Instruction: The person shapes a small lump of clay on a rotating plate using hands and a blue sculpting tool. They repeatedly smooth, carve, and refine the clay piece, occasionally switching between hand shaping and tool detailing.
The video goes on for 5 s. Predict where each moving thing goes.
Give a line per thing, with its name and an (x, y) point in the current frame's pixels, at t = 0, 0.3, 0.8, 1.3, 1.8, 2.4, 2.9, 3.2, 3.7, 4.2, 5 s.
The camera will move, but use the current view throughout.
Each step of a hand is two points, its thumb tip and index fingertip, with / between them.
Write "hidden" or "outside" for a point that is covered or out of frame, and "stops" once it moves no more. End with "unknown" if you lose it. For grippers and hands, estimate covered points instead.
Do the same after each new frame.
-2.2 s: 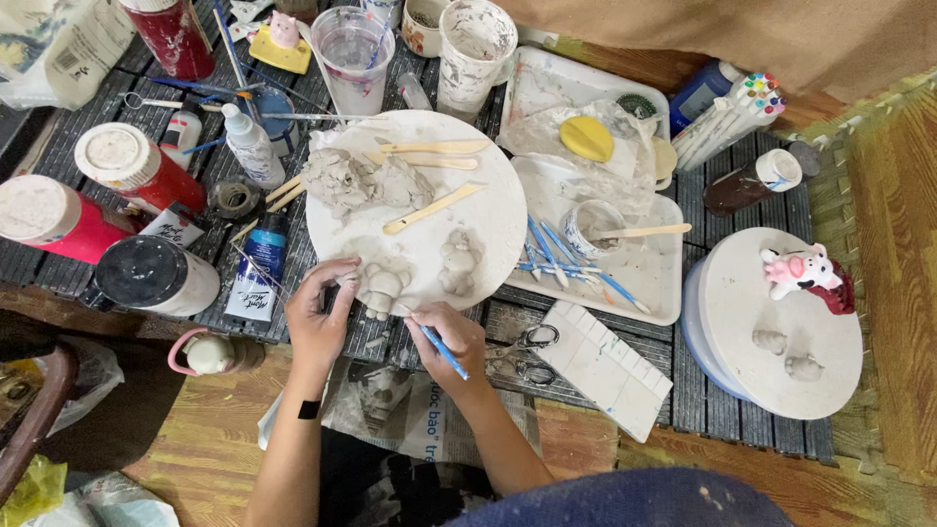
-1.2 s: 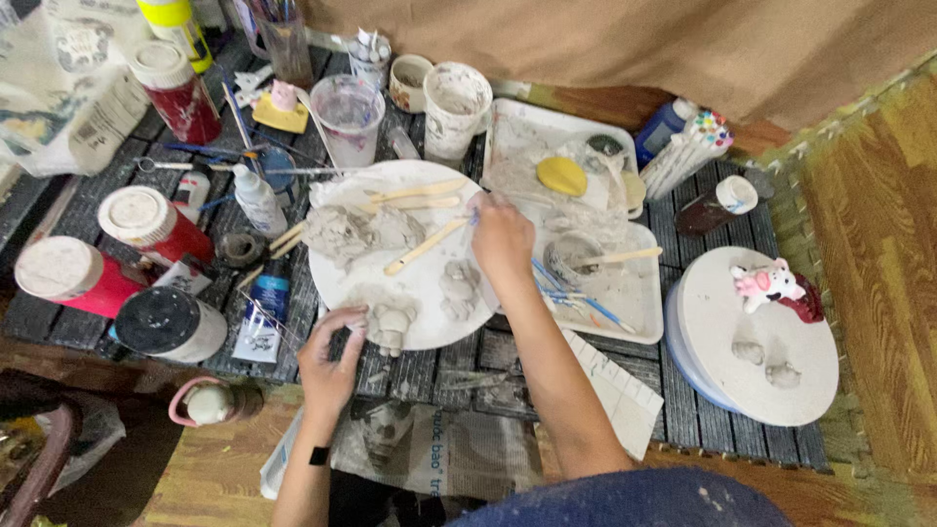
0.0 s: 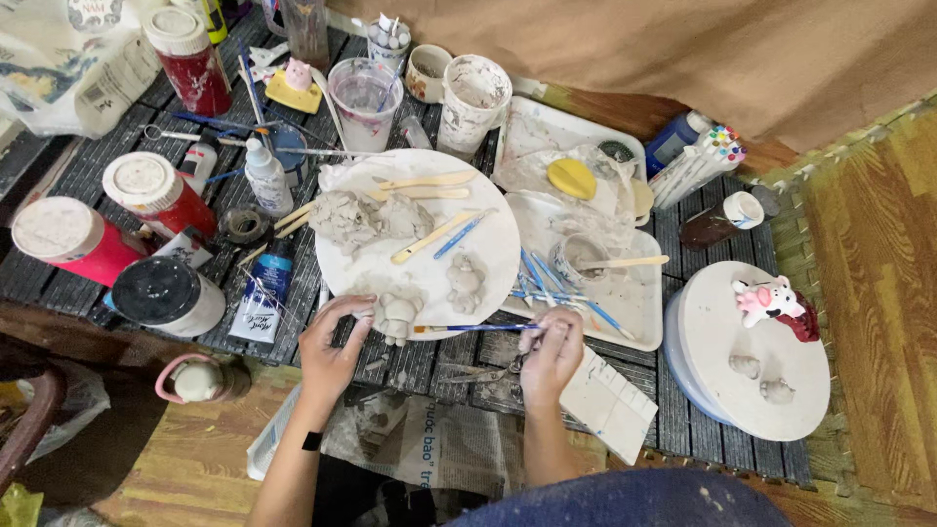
dark blue paintbrush: (477, 328) (476, 325) (600, 321) (611, 265) (513, 340) (482, 339) (476, 344) (489, 345) (468, 354) (507, 275) (398, 90)
left hand: (370, 318)/(367, 308) (371, 319)/(370, 308) (369, 319)/(367, 307) (366, 317)/(362, 305) (370, 317)/(368, 305) (369, 319)/(366, 308) (369, 319)/(365, 307) (376, 333)/(370, 320) (385, 351)/(382, 333) (388, 348)/(384, 334) (407, 354)/(404, 337)
right hand: (560, 319)/(545, 324) (549, 321)/(532, 324) (640, 313)/(632, 316) (637, 269)/(629, 266) (581, 343)/(559, 341) (528, 345)/(511, 342) (523, 351)/(507, 348) (542, 357)/(523, 352) (543, 363)/(523, 357) (566, 285)/(552, 282) (431, 340)/(421, 334)

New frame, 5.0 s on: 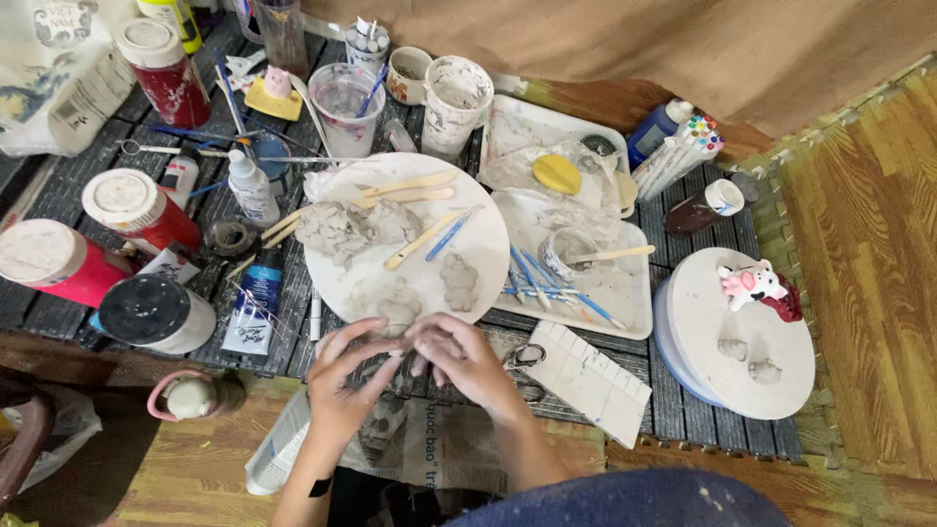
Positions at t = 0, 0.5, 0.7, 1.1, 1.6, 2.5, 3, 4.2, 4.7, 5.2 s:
small gray clay figure: (398, 315) (398, 315) (398, 315) (411, 326) (413, 324) stops
left hand: (397, 361)/(393, 344) (420, 378)/(405, 331) (404, 370)/(376, 313) (409, 365)/(384, 318) (408, 360)/(393, 325) (410, 361)/(400, 338) (406, 361)/(402, 340) (408, 349)/(390, 322) (399, 351)/(380, 324) (402, 350)/(389, 330)
right hand: (421, 345)/(410, 339) (432, 360)/(429, 345) (426, 348)/(426, 334) (428, 343)/(433, 332) (430, 341)/(433, 333) (444, 339)/(440, 331) (435, 344)/(440, 331) (448, 358)/(448, 331) (443, 341)/(446, 325) (437, 338)/(439, 326)

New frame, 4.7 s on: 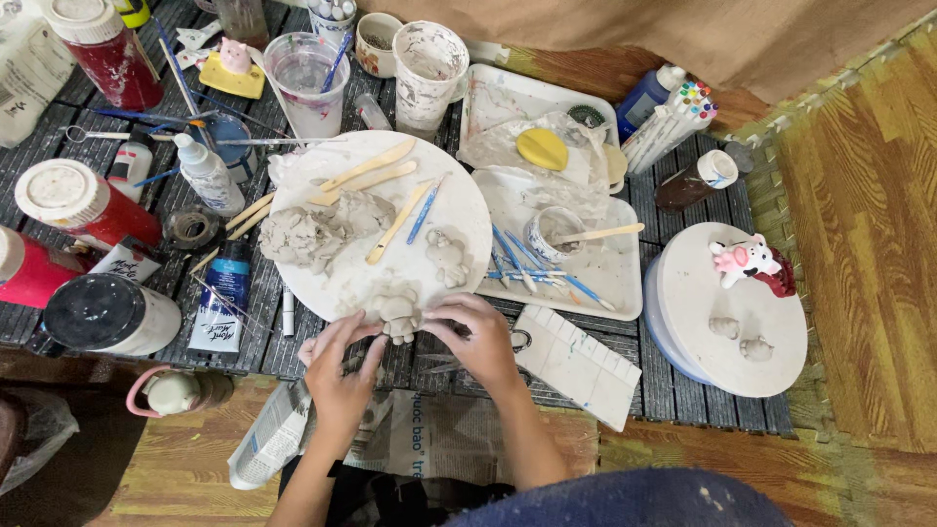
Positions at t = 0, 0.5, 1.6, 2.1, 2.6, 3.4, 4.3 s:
small gray clay figure: (398, 315) (399, 314) (407, 315) (410, 316) (409, 314) (413, 313) (415, 306)
left hand: (382, 341)/(360, 315) (386, 340)/(370, 320) (391, 350)/(367, 330) (397, 355)/(382, 324) (402, 350)/(392, 328) (412, 346)/(399, 315) (424, 342)/(409, 314)

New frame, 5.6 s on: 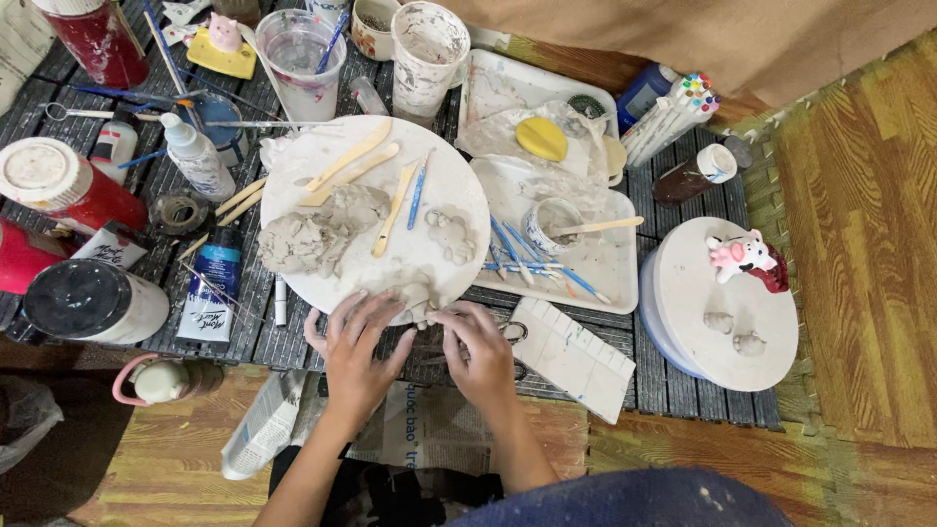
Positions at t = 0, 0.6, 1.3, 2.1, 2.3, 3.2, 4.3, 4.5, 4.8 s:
dark blue paintbrush: (331, 44) (331, 44) (331, 44) (331, 44) (331, 44) (331, 44) (351, 14) (466, 66) (495, 298)
small gray clay figure: (417, 302) (415, 301) (412, 301) (403, 303) (404, 309) stops
left hand: (411, 333)/(400, 306) (412, 334)/(401, 306) (398, 336)/(393, 324) (408, 336)/(382, 312) (412, 348)/(370, 285) (412, 335)/(366, 267) (432, 346)/(391, 272) (424, 343)/(385, 269) (415, 340)/(376, 267)
right hand: (447, 330)/(436, 314) (451, 336)/(432, 319) (439, 317)/(437, 300) (427, 314)/(426, 301) (423, 336)/(430, 302) (450, 253)/(448, 239) outside (537, 51)/(532, 48) (543, 270)/(538, 264)

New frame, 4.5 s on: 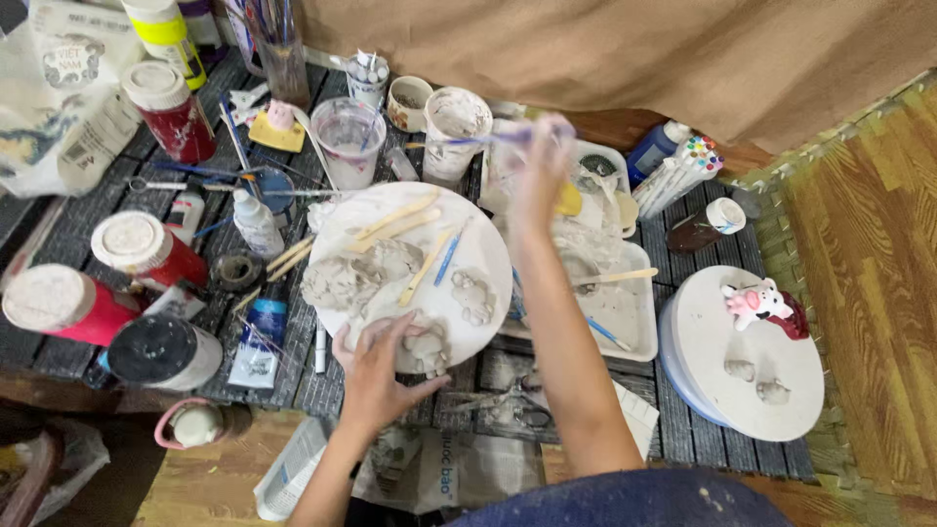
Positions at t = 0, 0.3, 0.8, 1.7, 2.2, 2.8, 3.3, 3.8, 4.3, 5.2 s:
dark blue paintbrush: (480, 141) (509, 339) (505, 351) (512, 352) (514, 332) (483, 400) (490, 396) (470, 390) (516, 360) (431, 332)
left hand: (444, 382)/(409, 312) (436, 379)/(401, 310) (434, 378)/(401, 311) (436, 376)/(404, 313) (439, 377)/(405, 313) (433, 379)/(403, 316) (434, 377)/(403, 316) (437, 378)/(406, 319) (437, 377)/(405, 319) (295, 159)/(322, 124)
right hand: (541, 125)/(537, 122) (554, 313)/(550, 308) (549, 331)/(545, 324) (554, 336)/(554, 330) (553, 318)/(555, 312) (500, 405)/(517, 404) (512, 409)/(528, 405) (482, 393)/(501, 398) (549, 364)/(560, 366) (425, 372)/(410, 363)

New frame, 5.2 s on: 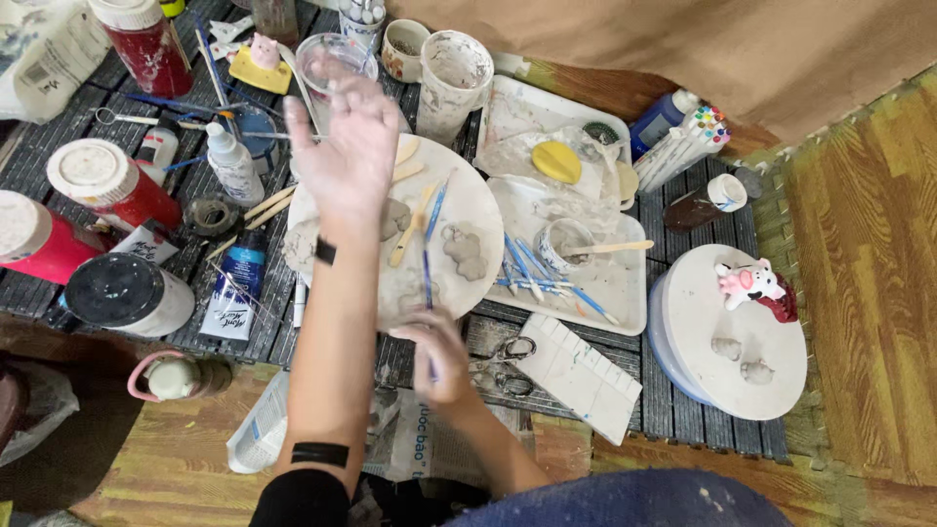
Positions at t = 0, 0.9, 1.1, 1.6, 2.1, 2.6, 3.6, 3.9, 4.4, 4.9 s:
dark blue paintbrush: (427, 293) (424, 267) (506, 201) (539, 298) (463, 280) (441, 282) (509, 304) (488, 288) (484, 279) (506, 273)
left hand: (284, 92)/(315, 52) (316, 112)/(341, 70) (322, 149)/(358, 114) (436, 336)/(392, 287) (438, 335)/(391, 288) (438, 338)/(384, 285) (432, 339)/(394, 289) stops
right hand: (419, 335)/(403, 325) (401, 341)/(373, 303) (465, 248)/(476, 199) (579, 295)/(559, 288) (473, 264)/(471, 255) (447, 265)/(446, 254) (559, 288)/(556, 280) (530, 270)/(525, 264) (523, 249)/(515, 246) (547, 243)/(540, 240)

